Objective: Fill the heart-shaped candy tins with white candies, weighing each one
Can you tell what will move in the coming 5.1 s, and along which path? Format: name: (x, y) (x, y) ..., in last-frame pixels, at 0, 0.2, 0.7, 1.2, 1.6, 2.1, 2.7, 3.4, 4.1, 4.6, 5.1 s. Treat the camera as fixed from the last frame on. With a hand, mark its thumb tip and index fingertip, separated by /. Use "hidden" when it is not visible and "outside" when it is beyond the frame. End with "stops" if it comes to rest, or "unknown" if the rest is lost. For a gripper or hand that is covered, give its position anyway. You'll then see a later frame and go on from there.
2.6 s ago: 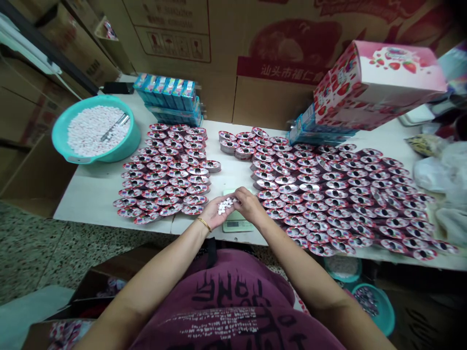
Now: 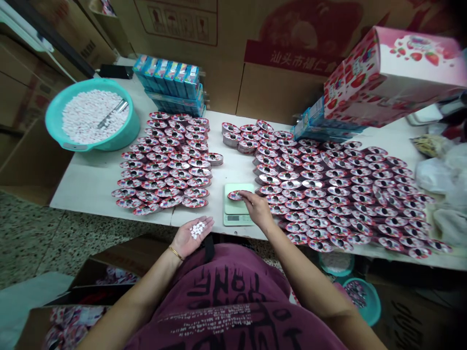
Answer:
pink oval candy pack: (237, 195) (237, 195) (237, 195) (237, 195) (237, 195) (237, 195) (232, 152) (214, 147) stops
pink oval candy pack: (232, 138) (232, 138) (232, 138) (232, 138) (232, 138) (232, 138) (232, 138) (227, 140) (243, 195) stops
handful of white candies: (197, 229) (198, 230) (192, 227) (202, 219) (203, 239) (202, 237) (178, 218) (180, 213) (208, 230) (201, 240) (213, 227)
left hand: (200, 222)/(204, 218) (200, 222)/(204, 218) (196, 218)/(200, 215) (205, 209)/(211, 212) (207, 224)/(212, 238) (210, 225)/(212, 232) (182, 207)/(185, 211) (180, 204)/(185, 202) (216, 223)/(218, 216) (208, 236)/(212, 227) (217, 225)/(226, 214)
right hand: (247, 199)/(240, 193) (253, 196)/(247, 190) (253, 197)/(251, 188) (227, 207)/(223, 197) (209, 232)/(203, 229) (209, 230)/(206, 223) (234, 157)/(232, 148) (232, 142)/(231, 143) (216, 227)/(211, 221) (208, 236)/(205, 232) (232, 215)/(227, 214)

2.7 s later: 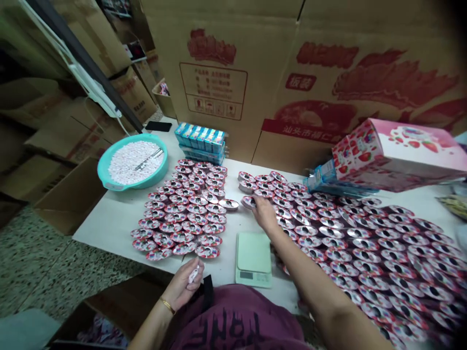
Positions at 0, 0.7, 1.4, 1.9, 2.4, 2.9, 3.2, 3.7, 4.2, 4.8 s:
pink oval candy pack: (249, 202) (232, 194) stops
pink oval candy pack: (247, 187) (246, 191) (261, 252) (261, 252) (261, 252) (261, 252) (261, 252) (261, 252) (256, 249) (231, 185)
handful of white candies: (194, 274) (196, 268) (223, 294) (215, 307) (229, 290) (227, 292) (219, 300) (219, 296) (225, 275) (184, 282)
left hand: (199, 261)/(201, 265) (197, 257)/(202, 255) (232, 286)/(235, 276) (222, 301)/(227, 290) (233, 288)/(242, 275) (229, 281)/(238, 274) (223, 282)/(230, 282) (225, 284)/(233, 281) (227, 264)/(232, 266) (187, 271)/(189, 268)
right hand: (251, 208)/(250, 199) (251, 195)/(249, 195) (232, 291)/(227, 282) (222, 301)/(219, 294) (250, 277)/(244, 275) (245, 281)/(240, 273) (228, 301)/(222, 296) (254, 279)/(249, 277) (255, 262)/(253, 246) (232, 184)/(235, 181)

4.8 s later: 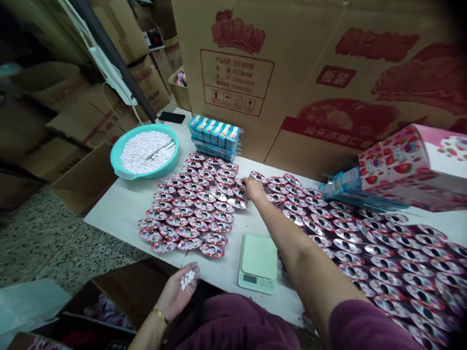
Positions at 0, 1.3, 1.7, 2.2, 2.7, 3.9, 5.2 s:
pink oval candy pack: (258, 177) (258, 177) (258, 177) (258, 177) (258, 177) (241, 216) (244, 221)
handful of white candies: (188, 279) (217, 305) (218, 298) (219, 296) (218, 301) (194, 288) (209, 306)
left hand: (191, 268)/(194, 265) (222, 298)/(230, 288) (223, 294)/(234, 280) (225, 291)/(235, 277) (221, 288)/(226, 288) (198, 279)/(203, 271) (215, 284)/(226, 278)
right hand: (244, 183)/(247, 180) (228, 300)/(224, 297) (241, 290)/(238, 285) (270, 256)/(265, 253) (225, 302)/(220, 293) (250, 218)/(250, 208) (216, 302)/(213, 297)

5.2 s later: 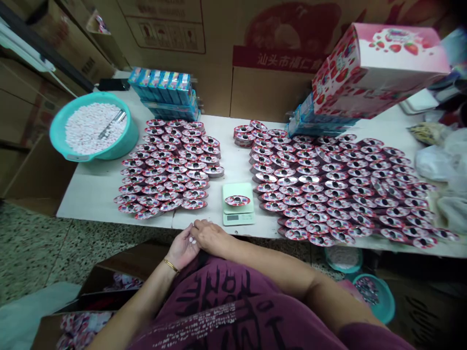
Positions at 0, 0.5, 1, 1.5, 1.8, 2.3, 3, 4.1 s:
pink oval candy pack: (237, 201) (237, 201) (237, 201) (235, 201) (236, 200) (234, 200) (207, 133) (207, 133)
handful of white candies: (193, 241) (198, 234) (200, 230) (200, 228) (201, 235) (199, 233) (197, 228) (173, 221)
left hand: (195, 226)/(206, 219) (201, 222)/(207, 221) (204, 219)/(213, 217) (204, 219)/(212, 216) (205, 223)/(210, 222) (202, 226)/(205, 224) (200, 224)/(204, 220) (174, 217)/(174, 213)
right hand: (198, 236)/(195, 234) (212, 227)/(209, 222) (239, 201)/(236, 201) (245, 203)/(237, 198) (208, 238)/(201, 230) (241, 200)/(231, 197) (245, 203)/(243, 192) (222, 133)/(221, 129)

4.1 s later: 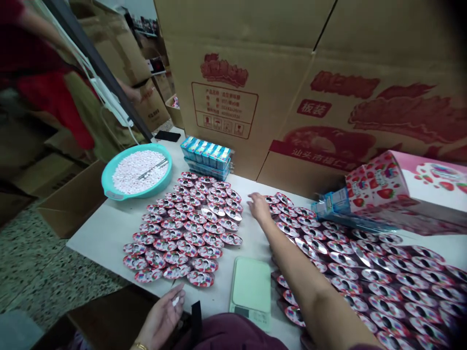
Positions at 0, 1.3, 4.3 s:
handful of white candies: (176, 300) hidden (131, 177)
left hand: (178, 295)/(180, 287) outside (133, 172)/(132, 171)
right hand: (250, 202)/(249, 198) outside unknown

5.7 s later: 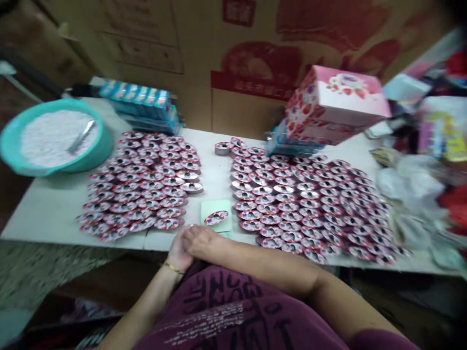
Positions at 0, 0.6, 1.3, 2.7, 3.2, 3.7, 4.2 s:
handful of white candies: hidden (171, 246) (158, 257) hidden hidden (151, 294) (163, 324)
left hand: (191, 229)/(194, 227) (172, 237)/(175, 235) (157, 248)/(162, 247) (192, 259)/(193, 259) (193, 262)/(193, 267) (151, 281)/(152, 286) (161, 310)/(162, 316)
right hand: (175, 268)/(197, 241) (225, 218)/(225, 218) (214, 222)/(212, 221) (185, 279)/(186, 284) (188, 289)/(180, 290) (211, 236)/(212, 232) (208, 253)/(206, 251)

